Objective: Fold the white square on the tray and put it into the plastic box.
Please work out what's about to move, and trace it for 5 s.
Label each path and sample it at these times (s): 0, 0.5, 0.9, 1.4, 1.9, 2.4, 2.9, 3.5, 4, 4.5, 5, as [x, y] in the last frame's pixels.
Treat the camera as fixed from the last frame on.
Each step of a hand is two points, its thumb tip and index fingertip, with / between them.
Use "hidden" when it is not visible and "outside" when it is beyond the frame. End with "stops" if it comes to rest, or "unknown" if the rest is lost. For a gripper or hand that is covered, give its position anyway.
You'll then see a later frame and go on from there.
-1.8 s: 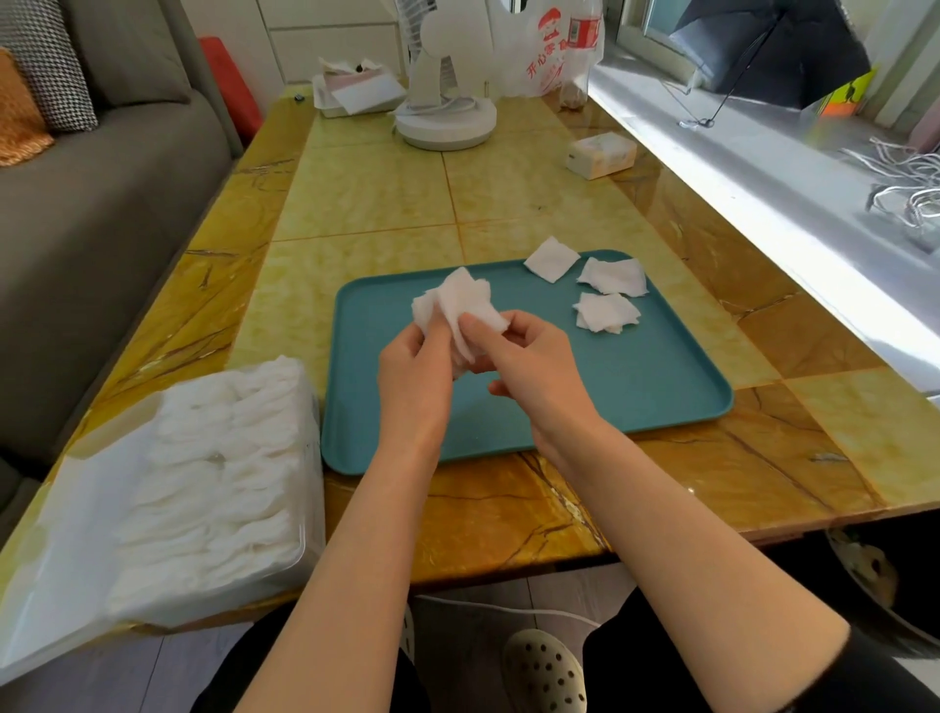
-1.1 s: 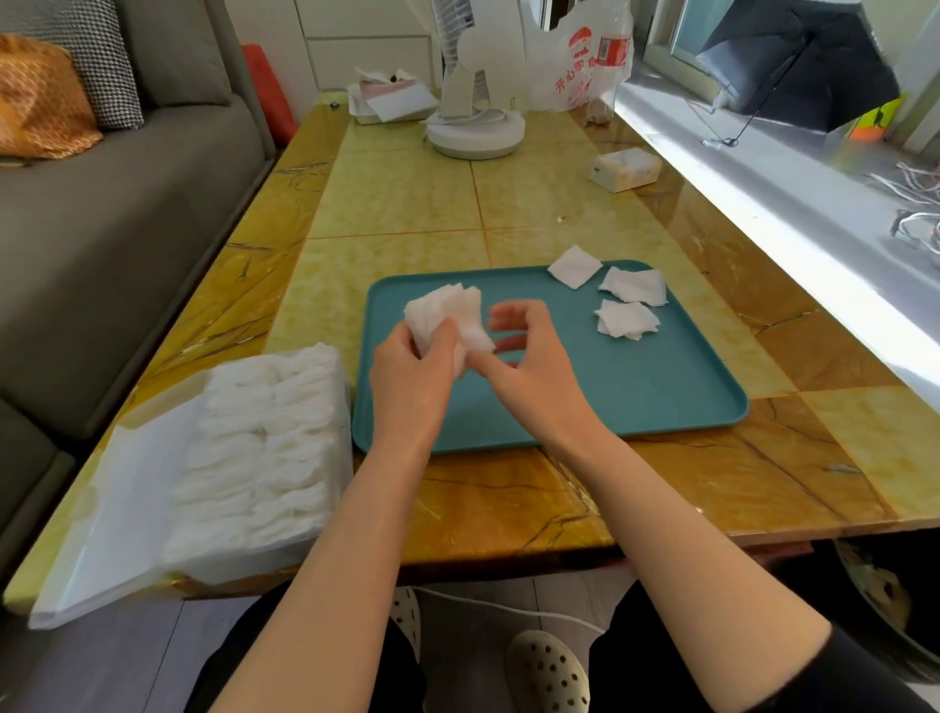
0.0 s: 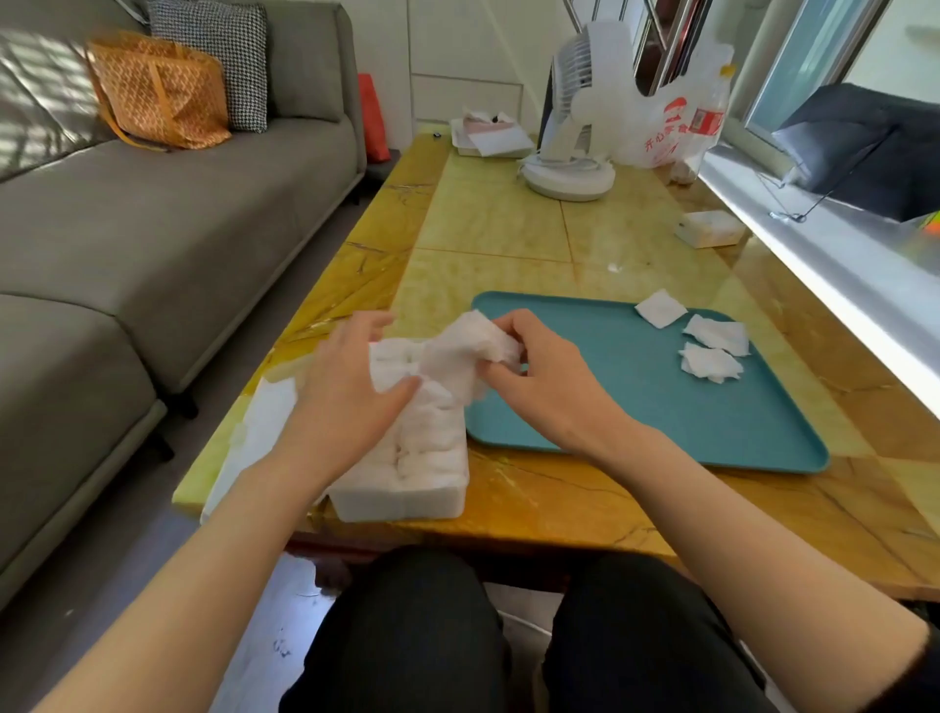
thick stack of white cotton pads: [470, 353] [494, 306] [418, 289] [384, 321] [380, 367] [373, 367] hidden hidden hidden hidden hidden
small pile of white cotton pads: [711, 363] [711, 363] [711, 363] [711, 363] [711, 363] [711, 363] [711, 363] [709, 357] [637, 398] [621, 378] [602, 339]
left hand: [421, 373]/[396, 313] [398, 380]/[389, 353] [415, 364]/[402, 334] [419, 370]/[404, 377] [421, 384]/[400, 410] [404, 388]/[403, 396] [412, 390]/[399, 361] [612, 401]/[603, 382] [621, 393]/[611, 376] [602, 369]/[606, 367] [581, 322]/[577, 335]
right hand: [481, 356]/[480, 340] [507, 314]/[497, 293] [423, 302]/[429, 291] [393, 338]/[399, 323] [405, 378]/[392, 362] [397, 373]/[417, 380] [429, 365]/[414, 361] [684, 387]/[702, 357] [636, 410]/[636, 364] [613, 389]/[612, 354] [605, 344]/[612, 323]

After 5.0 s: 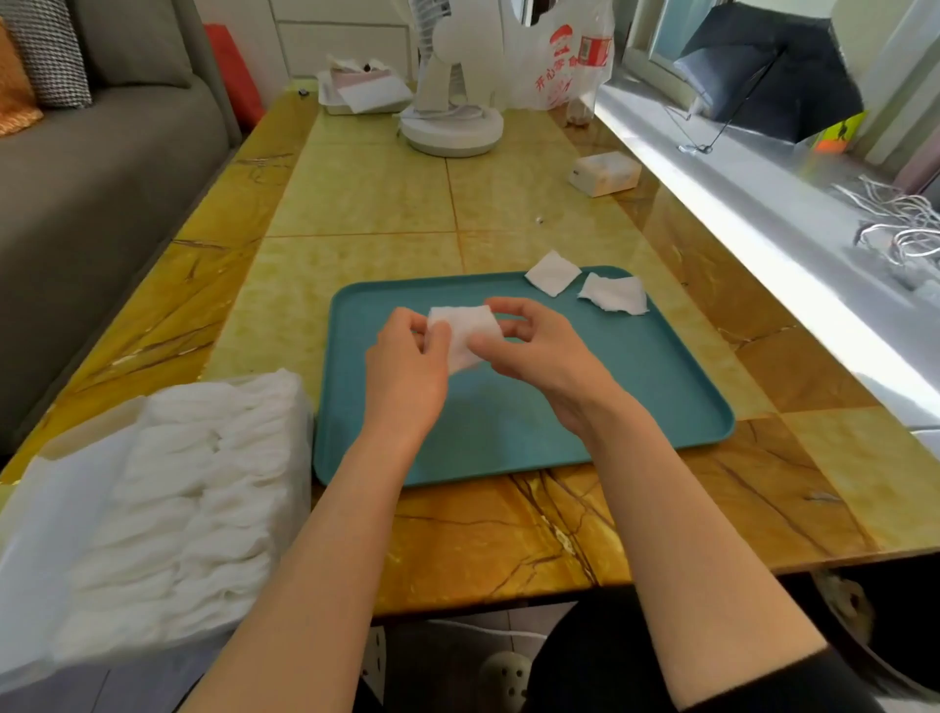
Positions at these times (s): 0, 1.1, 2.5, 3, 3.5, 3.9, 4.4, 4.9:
small pile of white cotton pads: [463, 334] [443, 319] [464, 313] [452, 310] [439, 315] [436, 321] [448, 309] [457, 315]
white square cotton pad: [552, 272] [552, 272] [552, 272] [501, 328] [501, 339] [458, 282] [457, 310] hidden
white square cotton pad: [624, 294] [624, 294] [543, 301] [532, 359] [532, 359] [532, 359] [532, 359] [554, 376]
left hand: [437, 315]/[434, 332] [424, 302]/[442, 310] [448, 305]/[446, 325] [436, 303]/[431, 326] [426, 309]/[422, 331] [436, 297]/[437, 319] [427, 267]/[452, 313] [451, 308]/[445, 333]
right hand: [467, 339]/[478, 309] [505, 280]/[512, 266] [521, 323]/[542, 306] [525, 315]/[504, 314] [516, 329]/[521, 334] [462, 289]/[464, 279] [457, 310]/[465, 318] [547, 373]/[569, 337]

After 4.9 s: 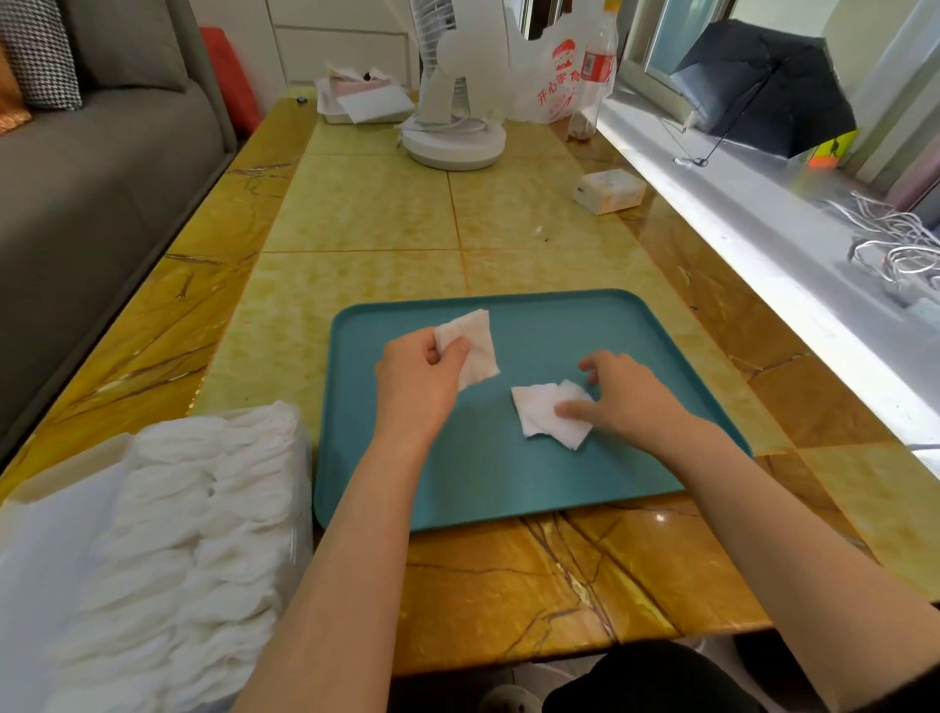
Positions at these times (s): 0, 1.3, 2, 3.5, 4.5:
small pile of white cotton pads: [468, 348] [514, 380] [470, 367] [452, 392] [189, 396]
white square cotton pad: [570, 415] [521, 374] hidden hidden hidden
left hand: [460, 338]/[452, 362] [526, 362]/[517, 375] [459, 359]/[447, 376] [410, 387]/[415, 386] [195, 442]/[192, 445]
right hand: [557, 403]/[579, 365] [516, 359]/[518, 327] [532, 397]/[547, 390] [437, 395]/[454, 391] [175, 410]/[197, 387]

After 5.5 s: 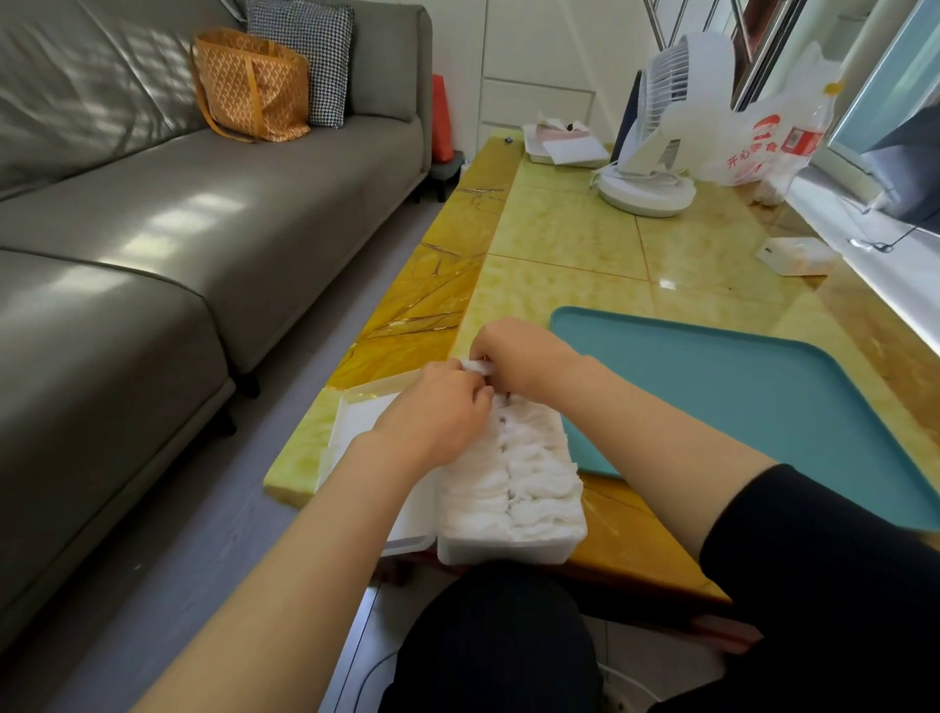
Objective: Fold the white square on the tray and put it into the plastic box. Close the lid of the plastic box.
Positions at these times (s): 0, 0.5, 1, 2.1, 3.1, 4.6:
clear plastic box with hinged lid: [507, 473] [507, 473] [507, 473] [479, 425] [450, 404] [459, 392]
left hand: [481, 380]/[485, 385] [487, 383]/[490, 377] [475, 398]/[484, 381] [373, 436]/[400, 424] [371, 381]/[351, 382] [437, 451]/[449, 421]
right hand: [500, 368]/[502, 374] [478, 364]/[471, 361] [498, 392]/[475, 389] [549, 440]/[556, 437] [553, 411]/[517, 417] [546, 424]/[516, 382]

